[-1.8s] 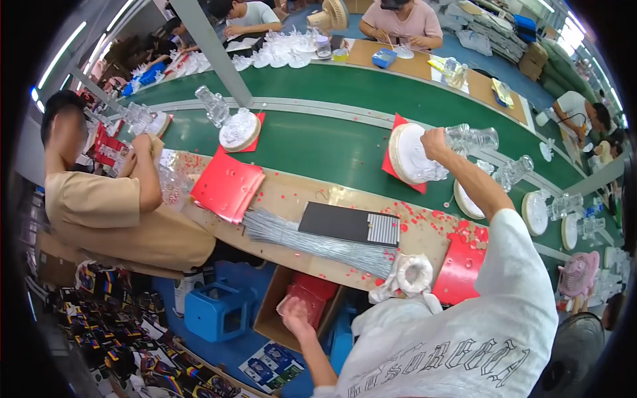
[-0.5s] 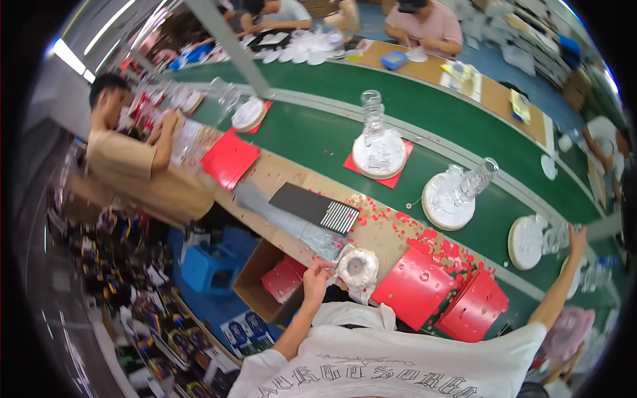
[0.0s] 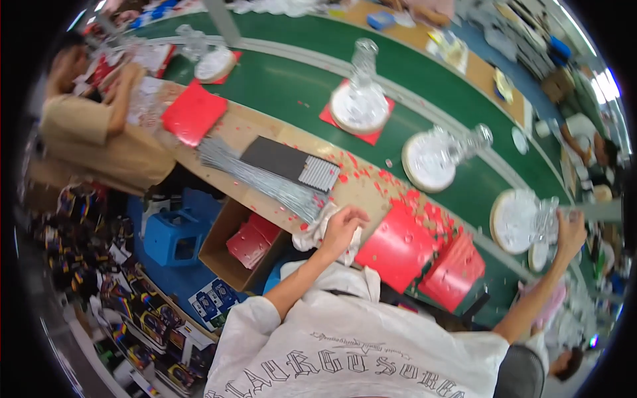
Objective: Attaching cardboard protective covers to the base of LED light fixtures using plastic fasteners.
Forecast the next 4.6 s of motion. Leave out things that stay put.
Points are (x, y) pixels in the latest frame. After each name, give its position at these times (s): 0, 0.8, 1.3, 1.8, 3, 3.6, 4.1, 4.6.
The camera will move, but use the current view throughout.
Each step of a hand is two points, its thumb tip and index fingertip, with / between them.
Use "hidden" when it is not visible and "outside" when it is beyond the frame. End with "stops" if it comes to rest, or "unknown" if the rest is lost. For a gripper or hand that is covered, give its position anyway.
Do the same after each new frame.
clear light fixture with round white base: (525, 221) (277, 207) (295, 208) (353, 221) (360, 202) (352, 201) (357, 202) (322, 195)
red and brown punched cardboard sheet: (454, 271) (454, 271) (454, 271) (454, 271) (454, 271) (462, 266) (458, 267) (419, 211)
left hand: (356, 218)/(363, 213) (261, 197)/(280, 199) (247, 184)/(259, 168) (285, 203)/(306, 183) (304, 205)/(300, 214) (308, 201)/(294, 228) (313, 207)/(293, 231) (315, 210)/(310, 240)
right hand: (560, 211)/(574, 210) (359, 270)/(366, 249) (341, 241)/(351, 218) (325, 271)/(345, 236) (317, 259)/(319, 227) (434, 256)/(455, 267) (448, 267)/(453, 269) (454, 271)/(452, 261)

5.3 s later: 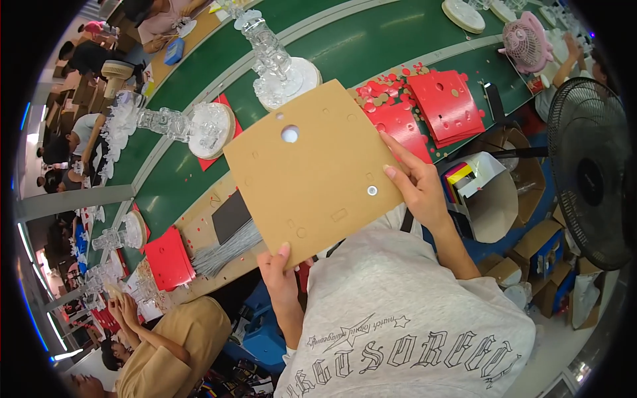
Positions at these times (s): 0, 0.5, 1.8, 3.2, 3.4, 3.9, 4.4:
clear light fixture with round white base: hidden hidden hidden hidden (283, 241) (284, 229) (283, 221)
red and brown punched cardboard sheet: (317, 171) (306, 188) (306, 201) (310, 179) (293, 193) (280, 204) (294, 187)
left hand: (275, 245)/(293, 249) (272, 214)/(236, 176) (259, 213)/(240, 199) (324, 208)/(283, 167) (312, 209)/(265, 177) (327, 210)/(293, 176) (338, 209)/(313, 179)
right hand: (387, 170)/(384, 133) (383, 193)/(375, 155) (341, 175)/(334, 143) (399, 153)/(389, 147) (397, 164)/(373, 148) (415, 150)/(406, 138) (308, 208)/(303, 204)

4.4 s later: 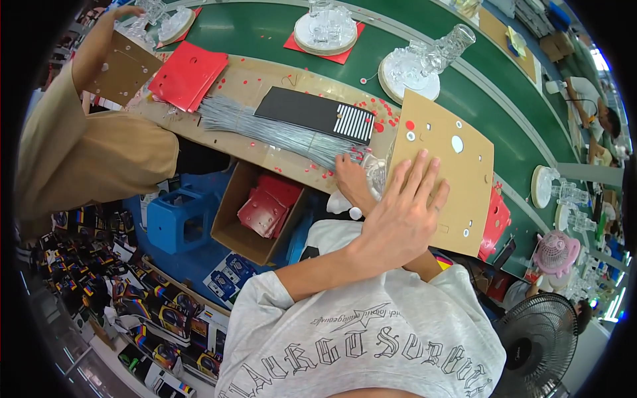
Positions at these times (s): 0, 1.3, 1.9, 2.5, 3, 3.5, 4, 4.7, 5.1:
red and brown punched cardboard sheet: (443, 171) (441, 180) (441, 171) (438, 170) (428, 166) (433, 165) stops
thin silver tie wire: hidden hidden (532, 234) (531, 242) (528, 243) (537, 232) (528, 234) (515, 241) (521, 242)
left hand: (427, 213)/(441, 179) (404, 239)/(448, 219) (407, 241)/(448, 216) (408, 244)/(446, 218) (410, 244)/(448, 216) (407, 243)/(446, 216) (404, 245)/(446, 219) (399, 242)/(441, 220) (399, 242)/(442, 218)
right hand: (341, 171)/(343, 165) (567, 275)/(570, 266) (466, 233)/(464, 220) (465, 238)/(464, 218) (462, 238)/(465, 222) (465, 236)/(465, 218) (464, 240)/(465, 222) (460, 241)/(462, 220) (456, 243)/(458, 225)

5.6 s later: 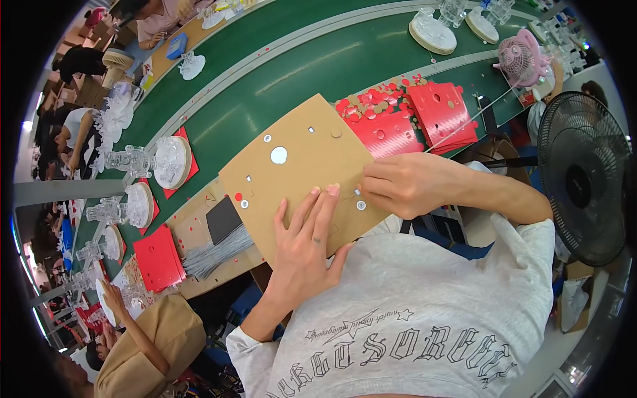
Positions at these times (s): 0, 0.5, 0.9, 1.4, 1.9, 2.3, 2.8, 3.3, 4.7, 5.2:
red and brown punched cardboard sheet: (304, 177) (304, 172) (314, 168) (312, 170) (314, 169) (316, 172) (318, 172) (319, 174) (323, 170) (324, 165)
thin silver tie wire: (458, 129) (455, 118) (420, 144) (426, 129) (402, 153) (406, 155) (411, 149) (417, 151) (423, 135) (417, 145)
left hand: (342, 247)/(332, 190) (338, 200)/(335, 193) (321, 202)/(318, 205) (296, 218)/(292, 219) (287, 228)/(237, 197) (295, 226)/(251, 189) (299, 225)/(259, 188) (302, 225)/(258, 188) (312, 225)/(263, 185) (313, 221)/(262, 180)
right hand: (389, 194)/(373, 182) (358, 221)/(353, 192) (363, 224)/(353, 184) (332, 229)/(320, 210) (315, 215)/(298, 220) (330, 216)/(316, 212) (342, 218)/(326, 210) (341, 221)/(321, 212) (346, 213)/(331, 208) (345, 212)/(333, 206)

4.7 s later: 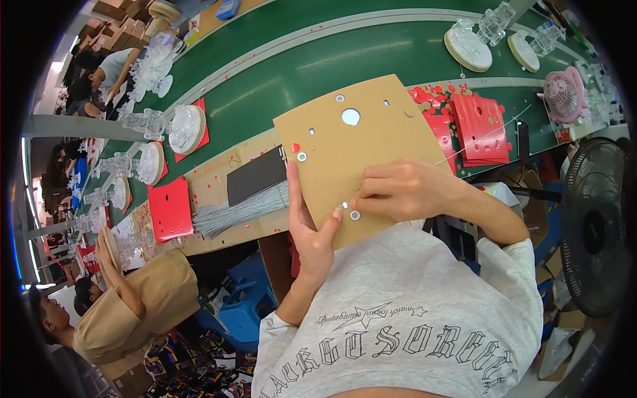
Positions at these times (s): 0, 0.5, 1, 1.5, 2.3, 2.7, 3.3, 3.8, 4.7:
red and brown punched cardboard sheet: (358, 157) (361, 153) (367, 153) (370, 157) (368, 158) (360, 160) (358, 190) (369, 185) (380, 183)
thin silver tie wire: (468, 145) (459, 155) (444, 166) (459, 170) (442, 170) (437, 171) (409, 224) (446, 209) (458, 199)
left hand: (336, 213)/(291, 160) (338, 209)/(291, 155) (318, 206)/(320, 198) (343, 211)/(340, 197) (339, 206)/(335, 208) (317, 213)/(314, 218) (304, 199)/(305, 177) (391, 223)/(408, 179) (388, 198)/(401, 157)
right hand: (374, 207)/(360, 199) (372, 207)/(362, 197) (376, 207)/(375, 198) (377, 210)/(372, 200) (378, 236)/(367, 200) (375, 239)/(355, 207) (455, 221)/(457, 220) (517, 160)/(525, 156) (433, 145)/(422, 136)

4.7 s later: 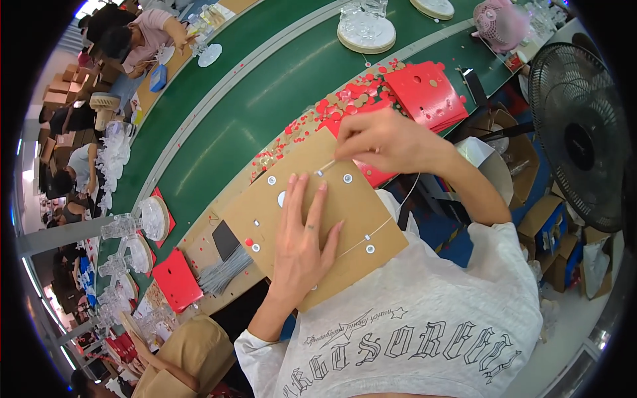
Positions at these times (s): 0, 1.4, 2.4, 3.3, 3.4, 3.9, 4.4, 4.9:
red and brown punched cardboard sheet: (317, 217) (318, 211) (331, 206) (333, 201) (338, 199) (336, 205) stops
thin silver tie wire: (406, 197) (408, 203) (381, 216) (364, 226) (362, 223) (372, 228) stops
left hand: (333, 225)/(325, 184) (341, 213)/(329, 172) (343, 206)/(310, 157) (299, 179)/(293, 178) (286, 187)/(280, 188) (271, 198)/(247, 175) (286, 202)/(244, 166) (286, 203)/(253, 170)
right hand: (355, 155)/(337, 153) (365, 167)/(345, 156) (360, 158)/(357, 151) (357, 174)/(357, 167) (357, 170)/(358, 162) (308, 191)/(296, 191) (320, 195)/(300, 190) (325, 196)/(301, 190)

